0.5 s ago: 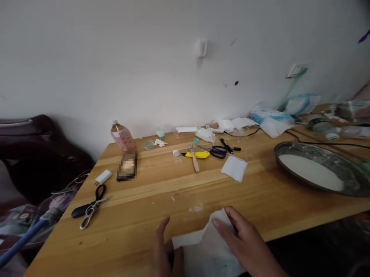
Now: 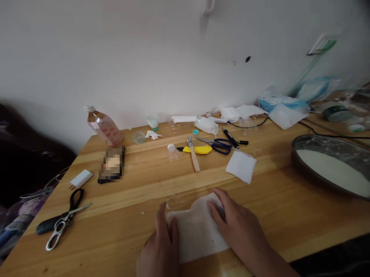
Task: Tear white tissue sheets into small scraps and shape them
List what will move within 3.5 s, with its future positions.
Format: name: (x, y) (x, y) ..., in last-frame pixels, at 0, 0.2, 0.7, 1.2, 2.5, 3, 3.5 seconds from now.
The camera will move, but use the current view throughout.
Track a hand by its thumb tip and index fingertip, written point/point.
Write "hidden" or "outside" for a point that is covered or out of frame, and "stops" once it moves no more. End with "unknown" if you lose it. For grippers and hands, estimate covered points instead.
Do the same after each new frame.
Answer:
white tissue sheet: (198, 229) (197, 230) (201, 224) (199, 222) (200, 218) (195, 218) (192, 220)
left hand: (170, 220)/(163, 206) (164, 228)/(161, 206) (183, 256)/(192, 234) (184, 253)/(195, 233) unknown
right hand: (210, 203)/(211, 192) (213, 204)/(212, 191) (222, 250)/(208, 232) (217, 257)/(203, 230) (211, 231)/(201, 230) (201, 247)/(195, 225) (204, 242)/(195, 223)

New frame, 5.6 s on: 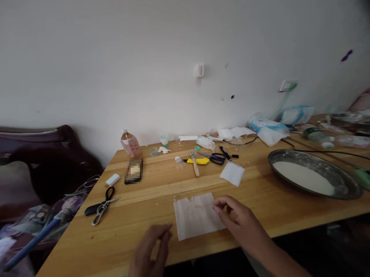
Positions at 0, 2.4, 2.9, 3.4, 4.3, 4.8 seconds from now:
white tissue sheet: (198, 215) (206, 209) (204, 210) (201, 214) (201, 218) (199, 219)
left hand: (168, 228)/(174, 220) (195, 223)/(204, 204) (195, 223)/(203, 202) (196, 222)/(203, 203) (187, 214)/(195, 199) (186, 218)/(194, 200)

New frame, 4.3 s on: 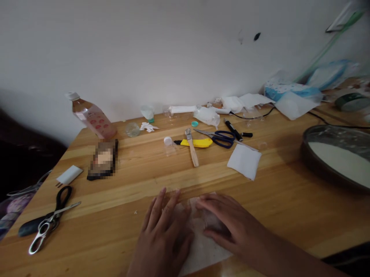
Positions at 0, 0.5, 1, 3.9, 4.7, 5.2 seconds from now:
white tissue sheet: (199, 235) (197, 233) (198, 238) (193, 219) stops
left hand: (179, 227)/(191, 206) (178, 231)/(189, 206) (179, 233)/(188, 205) (179, 236)/(188, 205) (179, 235)/(188, 204) (173, 233)/(187, 204)
right hand: (208, 229)/(196, 206) (209, 233)/(196, 206) (209, 235)/(196, 204) (190, 251)/(187, 224) (190, 249)/(188, 227) (194, 254)/(188, 230)

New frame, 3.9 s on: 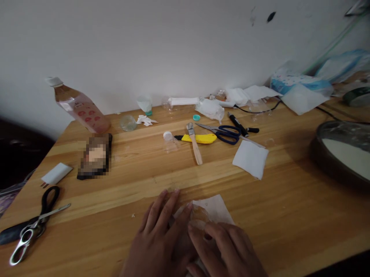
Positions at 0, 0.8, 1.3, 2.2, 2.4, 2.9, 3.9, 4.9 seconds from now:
white tissue sheet: (197, 223) (196, 223) (198, 223) (201, 243) (203, 244) (200, 237) (193, 221) (190, 223)
left hand: (181, 239)/(191, 207) (180, 239)/(191, 206) (175, 237)/(190, 207) (170, 242)/(183, 219) (168, 243)/(182, 220) (172, 246)/(177, 241) (170, 185)/(171, 180) (159, 199)/(167, 186)
right hand: (195, 261)/(190, 229) (196, 259)/(191, 232) (201, 267)/(192, 236) (244, 246)/(223, 241) (240, 245)/(225, 232) (235, 231)/(225, 233) (203, 195)/(196, 193) (219, 251)/(209, 250)

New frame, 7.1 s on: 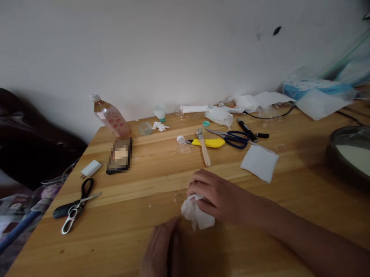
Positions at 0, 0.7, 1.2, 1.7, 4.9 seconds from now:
white tissue sheet: (197, 212) (205, 215) (206, 214) (204, 214) (180, 235)
left hand: (171, 236)/(177, 220) (186, 229)/(189, 219) (198, 239)/(194, 228) (198, 238)/(197, 234) (110, 233)/(115, 218)
right hand: (194, 199)/(188, 200) (198, 200)/(196, 203) (198, 200)/(198, 203) (197, 199)/(197, 201) (186, 215)/(184, 223)

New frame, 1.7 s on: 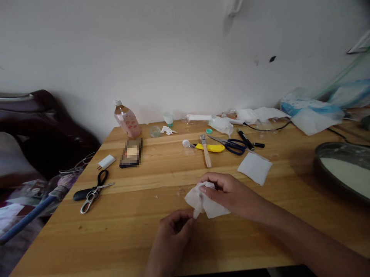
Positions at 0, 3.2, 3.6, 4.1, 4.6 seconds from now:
white tissue sheet: (204, 202) (182, 221) (195, 191) (154, 188) (214, 201)
left hand: (198, 219)/(197, 220) (123, 214)/(128, 203) (125, 214)/(130, 204) stops
right hand: (199, 187)/(199, 191) (188, 205)/(186, 211) (194, 190)/(194, 192) (160, 188)/(160, 183) (217, 202)/(214, 201)

